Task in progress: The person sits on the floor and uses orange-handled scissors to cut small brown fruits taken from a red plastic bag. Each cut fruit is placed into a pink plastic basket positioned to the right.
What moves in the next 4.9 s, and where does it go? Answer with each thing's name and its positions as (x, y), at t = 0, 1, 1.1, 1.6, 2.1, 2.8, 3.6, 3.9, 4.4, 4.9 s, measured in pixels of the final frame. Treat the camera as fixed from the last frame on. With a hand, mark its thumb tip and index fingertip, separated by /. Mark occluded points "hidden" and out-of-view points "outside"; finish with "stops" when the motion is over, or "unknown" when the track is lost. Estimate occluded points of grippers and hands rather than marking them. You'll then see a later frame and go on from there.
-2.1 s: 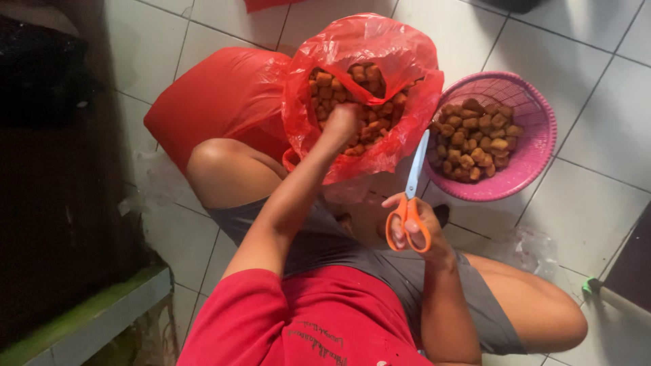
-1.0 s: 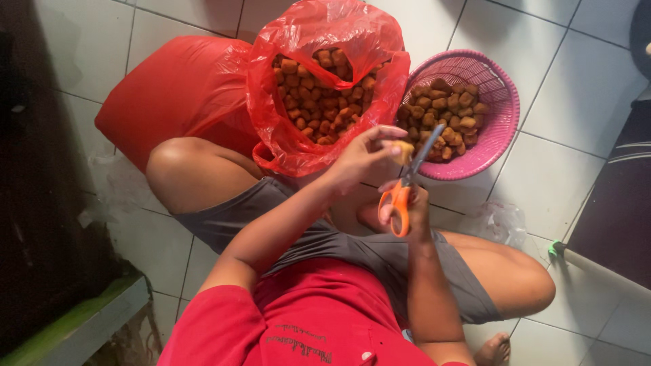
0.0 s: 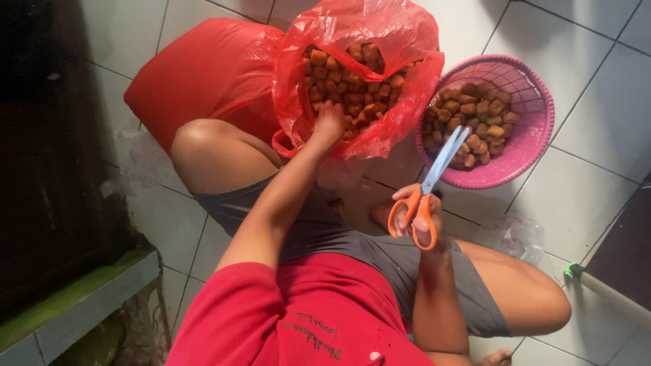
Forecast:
orange-handled scissors: (425, 188) (412, 199) (413, 196) (414, 217) (418, 196) (397, 191) (408, 196) (426, 188) (443, 203) (418, 192)
small brown fruit: hidden (423, 169) (426, 171) (494, 128) stops
small brown fruit: hidden hidden hidden hidden hidden (384, 109) (421, 172) (415, 156) hidden hidden
left hand: (347, 115)/(344, 108) (425, 173)/(437, 142) (420, 171)/(432, 144) (448, 121)/(452, 109) (363, 115)/(346, 103) (376, 102)/(393, 100) (421, 184)/(440, 135) (412, 160)/(421, 142) (398, 107)/(402, 100) (352, 118)/(345, 101)
right hand: (423, 224)/(398, 194) (390, 233)/(385, 211) (387, 230)/(388, 208) (399, 256)/(388, 226) (402, 233)/(390, 208) (406, 228)/(371, 202) (389, 228)/(383, 212) (405, 208)/(399, 195) (423, 240)/(409, 208) (404, 226)/(391, 205)

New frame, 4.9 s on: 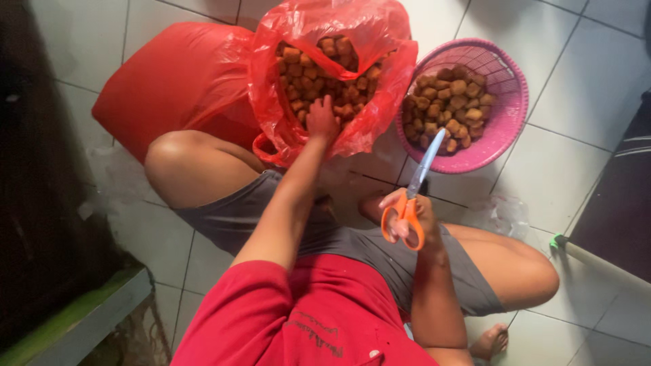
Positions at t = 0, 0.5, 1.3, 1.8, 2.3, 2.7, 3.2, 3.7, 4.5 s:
orange-handled scissors: (412, 191) (395, 193) (399, 196) (401, 189) (449, 158) (412, 151) (398, 180) (409, 191) (471, 191)
small brown fruit: hidden (385, 113) (406, 129) (412, 155) (475, 101) hidden hidden hidden hidden
small brown fruit: hidden hidden hidden hidden hidden hidden (379, 97) (419, 151) hidden
left hand: (339, 118)/(330, 102) (377, 110)/(388, 110) (400, 127)/(415, 133) (407, 151)/(424, 156) (443, 112)/(443, 102) (337, 123)/(332, 111) (373, 100)/(380, 93) (414, 153)/(423, 148) (377, 114)/(377, 97)
right hand: (401, 226)/(386, 206) (411, 233)/(368, 208) (410, 236)/(375, 211) (379, 220)/(379, 202) (416, 173)/(416, 163) (380, 169)/(388, 156) (412, 216)/(367, 183) (418, 228)/(376, 197) (462, 220)/(434, 187)

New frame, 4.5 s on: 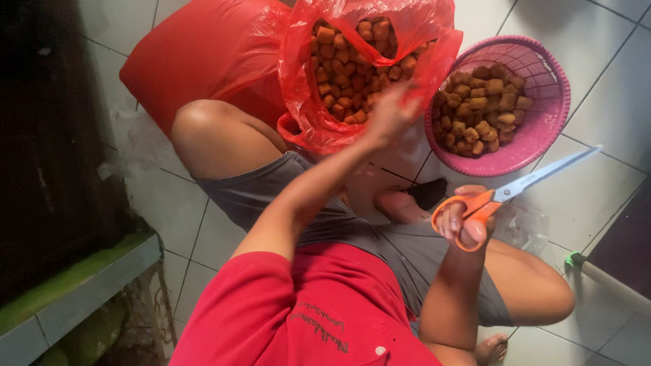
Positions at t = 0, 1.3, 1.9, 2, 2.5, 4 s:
orange-handled scissors: (501, 194) (421, 189) (431, 190) (431, 189) (402, 199) (436, 190)
small brown fruit: hidden (445, 115) (451, 156) (453, 157) (501, 120) hidden
left hand: (410, 104)/(413, 86) (441, 112)/(462, 95) (448, 162)/(463, 109) (444, 160)/(459, 112) (461, 132)/(463, 112) (360, 116)/(361, 99)
right hand: (487, 223)/(462, 186) (436, 235)/(389, 201) (422, 225)/(397, 195) (415, 211)/(399, 192) (397, 228)/(377, 205) (418, 226)/(405, 198)

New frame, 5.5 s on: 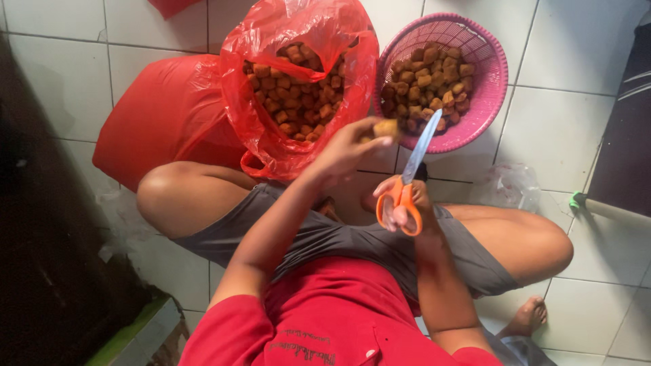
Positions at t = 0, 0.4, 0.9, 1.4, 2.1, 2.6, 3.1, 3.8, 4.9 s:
orange-handled scissors: (407, 178) (428, 159) (384, 195) (392, 193) (367, 202) (419, 189) (455, 177) (424, 173) (389, 189)
small brown fruit: hidden hidden (378, 104) (389, 140) (344, 139) (389, 141) hidden hidden hidden
left hand: (389, 140)/(389, 128) (402, 148)/(409, 131) (368, 105)/(382, 101) (383, 145)/(392, 142) (335, 140)/(347, 136) (386, 141)/(392, 139) (313, 94)/(309, 85) (303, 109)/(302, 94) (384, 158)/(396, 126)
right hand: (394, 214)/(378, 192) (401, 167)/(400, 167) (406, 235)/(358, 207) (412, 229)/(365, 204) (381, 224)/(345, 217) (417, 219)/(394, 201) (459, 219)/(427, 191) (429, 214)/(402, 189) (406, 232)/(367, 212)

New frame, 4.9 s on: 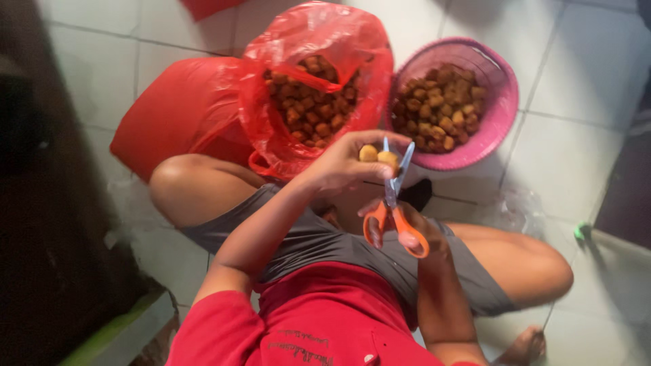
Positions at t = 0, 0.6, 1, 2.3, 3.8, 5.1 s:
orange-handled scissors: (391, 197) (403, 196) (402, 193) (453, 189) (386, 206) (405, 195)
small brown fruit: (388, 163) (452, 105) hidden hidden hidden hidden
small brown fruit: (368, 155) (399, 118) (405, 109) hidden hidden hidden
small brown fruit: hidden hidden hidden hidden (383, 129) (431, 104)
left hand: (388, 167)/(402, 138) (425, 109)/(425, 106) (396, 105)/(407, 96) (338, 125)/(333, 107) (374, 133)/(386, 134) (418, 139)/(420, 119)
right hand: (404, 239)/(368, 219) (401, 232)/(379, 211) (418, 234)/(372, 208) (450, 224)/(422, 199) (402, 224)/(359, 221) (394, 219)/(378, 209)

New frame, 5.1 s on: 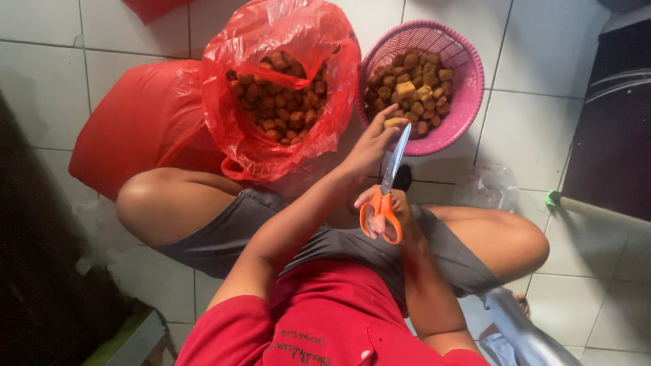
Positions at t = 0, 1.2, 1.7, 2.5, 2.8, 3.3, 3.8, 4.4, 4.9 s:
orange-handled scissors: (387, 186) (438, 168) (416, 167) (358, 204) (362, 205) (414, 176) (384, 194) (397, 186) (408, 178)
small brown fruit: (396, 123) (409, 100) hidden hidden hidden hidden hidden hidden hidden
small brown fruit: hidden hidden hidden (328, 121) (353, 139) hidden hidden hidden hidden
small brown fruit: hidden hidden hidden hidden hidden hidden (384, 123) (389, 153) hidden
left hand: (395, 126)/(395, 106) (391, 105)/(373, 78) (302, 136)/(298, 127) (331, 122)/(349, 123) (357, 145)/(375, 147) (397, 125)/(398, 108) (384, 129)/(393, 97) (389, 156)/(392, 119) (309, 113)/(299, 93)
right hand: (378, 211)/(361, 202) (437, 206)/(412, 183) (422, 205)/(394, 187) (378, 242)/(336, 222) (385, 245)/(341, 224) (405, 213)/(384, 194) (406, 232)/(359, 216) (395, 202)/(376, 201) (402, 217)/(384, 195)

